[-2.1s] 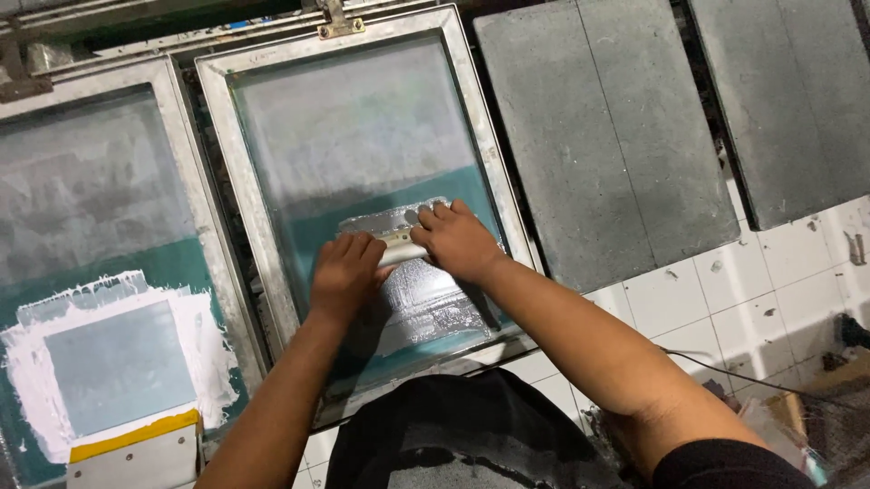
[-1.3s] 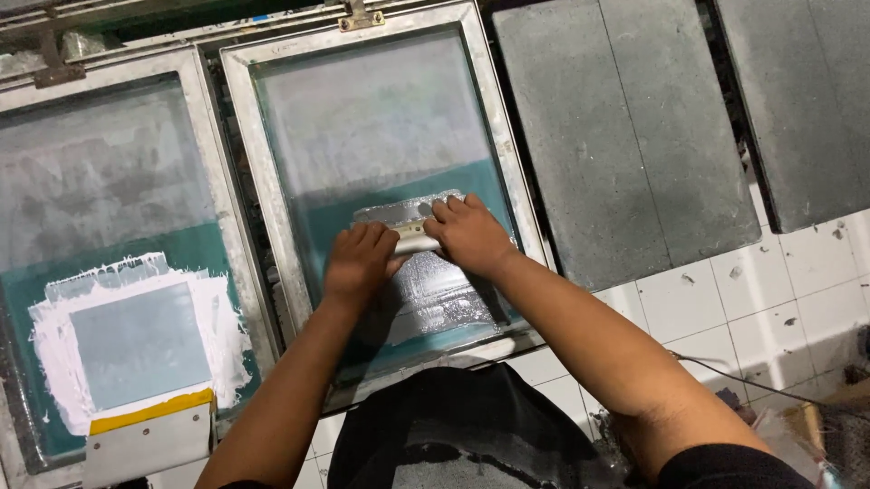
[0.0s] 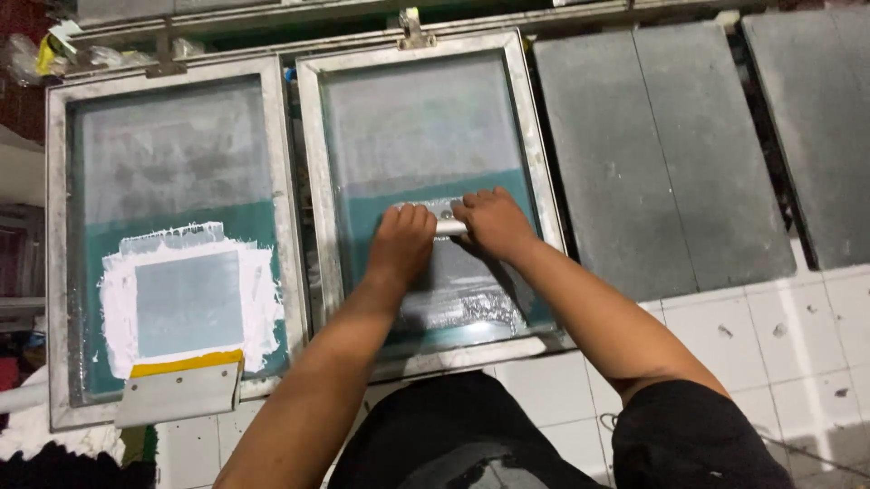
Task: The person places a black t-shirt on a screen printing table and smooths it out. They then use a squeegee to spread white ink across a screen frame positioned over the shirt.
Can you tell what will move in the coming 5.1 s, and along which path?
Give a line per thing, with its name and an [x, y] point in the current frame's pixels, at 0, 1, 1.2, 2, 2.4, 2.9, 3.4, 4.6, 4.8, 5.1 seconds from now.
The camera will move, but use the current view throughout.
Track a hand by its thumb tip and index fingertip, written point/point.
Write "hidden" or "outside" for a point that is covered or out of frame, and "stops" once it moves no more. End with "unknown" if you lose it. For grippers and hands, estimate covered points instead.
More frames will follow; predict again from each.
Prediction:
metal-handled squeegee with yellow blade: [449, 225] [446, 226] [446, 227] [442, 227] [444, 226] [445, 229] [449, 210] [444, 238] [444, 239] [445, 247]
left hand: [427, 224]/[423, 227] [430, 238]/[421, 231] [436, 239]/[423, 226] [426, 242]/[420, 231] [432, 244]/[419, 230] [434, 240]/[424, 228] [441, 221]/[427, 202] [432, 257]/[422, 247] [431, 265]/[422, 249] [434, 272]/[423, 256]
right hand: [464, 236]/[461, 217] [466, 240]/[466, 222] [464, 238]/[463, 220] [464, 241]/[461, 222] [465, 239]/[463, 221] [464, 240]/[463, 221] [464, 223]/[468, 207] [460, 246]/[466, 241] [458, 242]/[466, 243] [462, 254]/[465, 248]

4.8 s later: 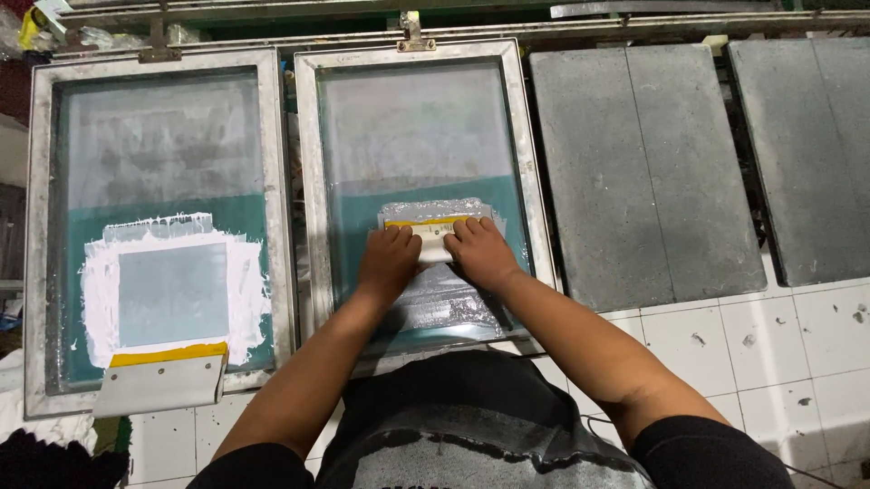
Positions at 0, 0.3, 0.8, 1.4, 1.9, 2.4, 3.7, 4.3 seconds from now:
metal-handled squeegee with yellow blade: [434, 240] [434, 248] [436, 279] [441, 302] [440, 300] [439, 286] [438, 267] [437, 268]
left hand: [419, 265]/[412, 249] [422, 272]/[413, 257] [428, 305]/[413, 289] [435, 322]/[417, 306] [435, 314]/[416, 303] [437, 300]/[419, 287] [434, 283]/[420, 270] [433, 282]/[421, 270]
right hand: [447, 244]/[455, 245] [450, 256]/[454, 251] [458, 300]/[458, 283] [456, 303]/[465, 303] [458, 311]/[466, 297] [455, 296]/[463, 282] [453, 283]/[453, 257] [451, 285]/[453, 259]

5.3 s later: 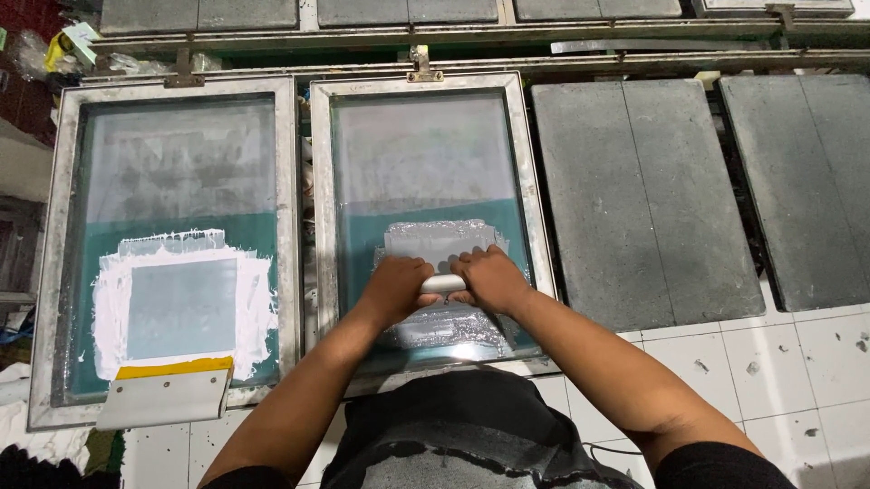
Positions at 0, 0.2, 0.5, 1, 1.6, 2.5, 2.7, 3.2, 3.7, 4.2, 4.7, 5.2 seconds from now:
metal-handled squeegee with yellow blade: [443, 284] [442, 280] [443, 277] [443, 283] [442, 266] [439, 235] [444, 238] [445, 240] [444, 278] [451, 323] [448, 256] [448, 283]
left hand: [437, 299]/[426, 284] [436, 297]/[426, 283] [436, 294]/[425, 277] [436, 301]/[425, 282] [430, 284]/[422, 266] [437, 244]/[422, 227] [440, 249]/[421, 231] [446, 245]/[433, 229] [435, 309]/[433, 286] [450, 355]/[436, 327] [444, 272]/[433, 257] [444, 308]/[438, 290]
right hand: [455, 301]/[459, 275] [452, 296]/[453, 271] [453, 295]/[455, 269] [453, 297]/[458, 274] [453, 282]/[462, 264] [455, 246]/[463, 229] [456, 249]/[463, 232] [449, 253]/[462, 235] [453, 295]/[455, 284] [471, 347]/[466, 325] [457, 268]/[459, 252] [458, 299]/[464, 289]

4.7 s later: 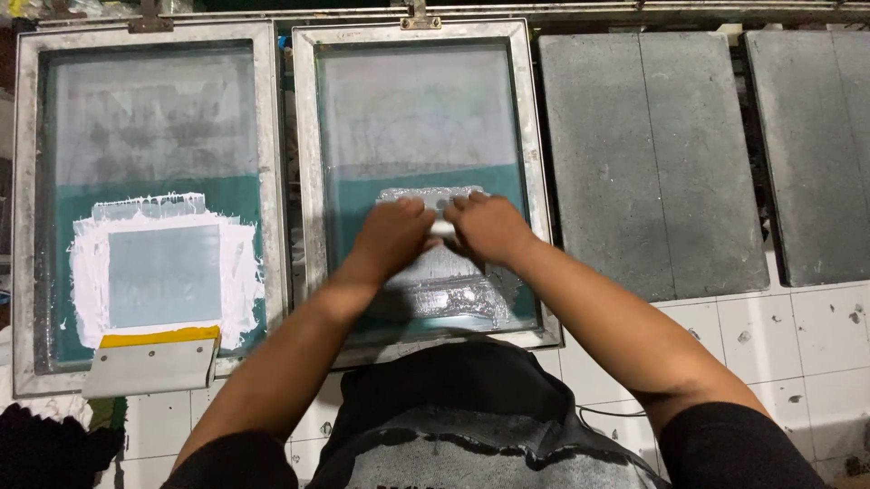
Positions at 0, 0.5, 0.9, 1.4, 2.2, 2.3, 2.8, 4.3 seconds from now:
metal-handled squeegee with yellow blade: [440, 225] [441, 254] [447, 296] [434, 239] [434, 242] [434, 239] [445, 311] [438, 280]
left hand: [436, 242]/[425, 226] [437, 280]/[430, 260] [445, 316]/[432, 302] [425, 256]/[418, 239] [424, 259]/[418, 243] [422, 250]/[417, 234] [448, 336]/[428, 316] [373, 323]/[364, 299]
right hand: [449, 239]/[453, 221] [450, 270]/[457, 260] [466, 321]/[461, 297] [448, 254]/[448, 233] [448, 253]/[451, 242] [448, 240]/[450, 234] [460, 329]/[464, 314] [456, 294]/[461, 277]

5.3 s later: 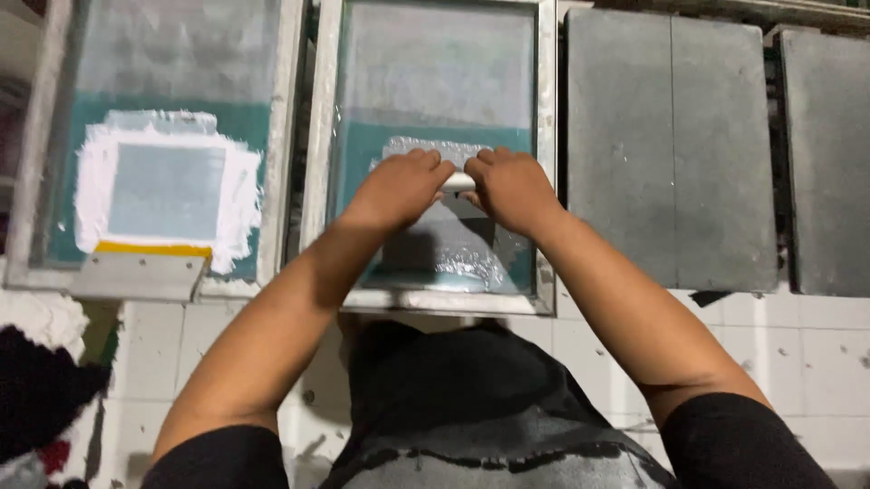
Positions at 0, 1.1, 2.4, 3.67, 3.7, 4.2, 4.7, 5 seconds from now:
metal-handled squeegee with yellow blade: [458, 181] [449, 159] [450, 157] [445, 190] [445, 196] [440, 245] [450, 162] [449, 176]
left hand: [439, 195]/[445, 173] [434, 166]/[437, 151] [437, 157]/[435, 155] [433, 192]/[429, 186] [431, 196]/[428, 191] [421, 238]/[422, 241] [431, 165]/[428, 159] [435, 169]/[432, 168]
right hand: [472, 194]/[476, 177] [459, 171]/[468, 160] [454, 169]/[467, 157] [451, 202]/[463, 190] [451, 205]/[462, 195] [455, 251]/[459, 249] [456, 173]/[467, 158] [458, 177]/[465, 167]

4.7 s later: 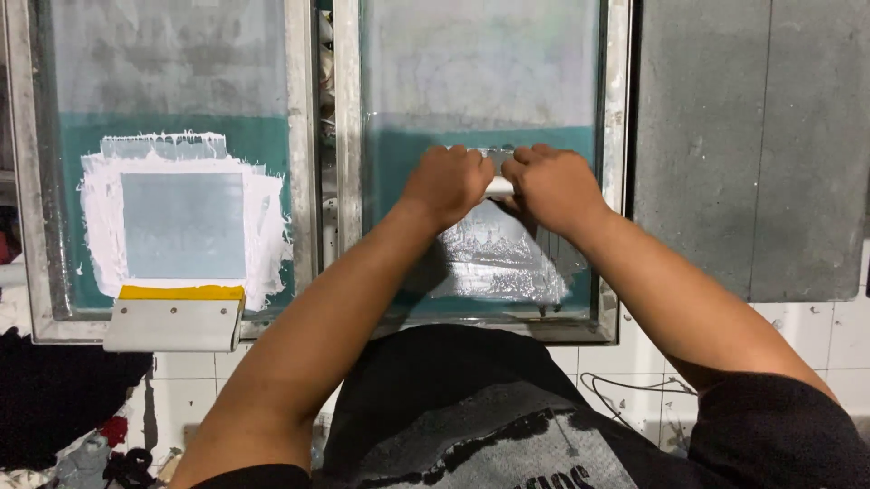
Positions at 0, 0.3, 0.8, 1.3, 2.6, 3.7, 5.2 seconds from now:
metal-handled squeegee with yellow blade: [499, 183] [495, 195] [491, 282] [496, 189] [492, 181] stops
left hand: [475, 183]/[472, 178] [479, 185]/[475, 183] [469, 278]/[467, 286] [477, 188]/[472, 187] [477, 186]/[468, 178] stops
right hand: [507, 198]/[521, 182] [508, 199]/[516, 188] [504, 288]/[506, 286] [506, 197]/[514, 187] [506, 174]/[514, 179] [501, 184]/[505, 185] [501, 184]/[511, 183]

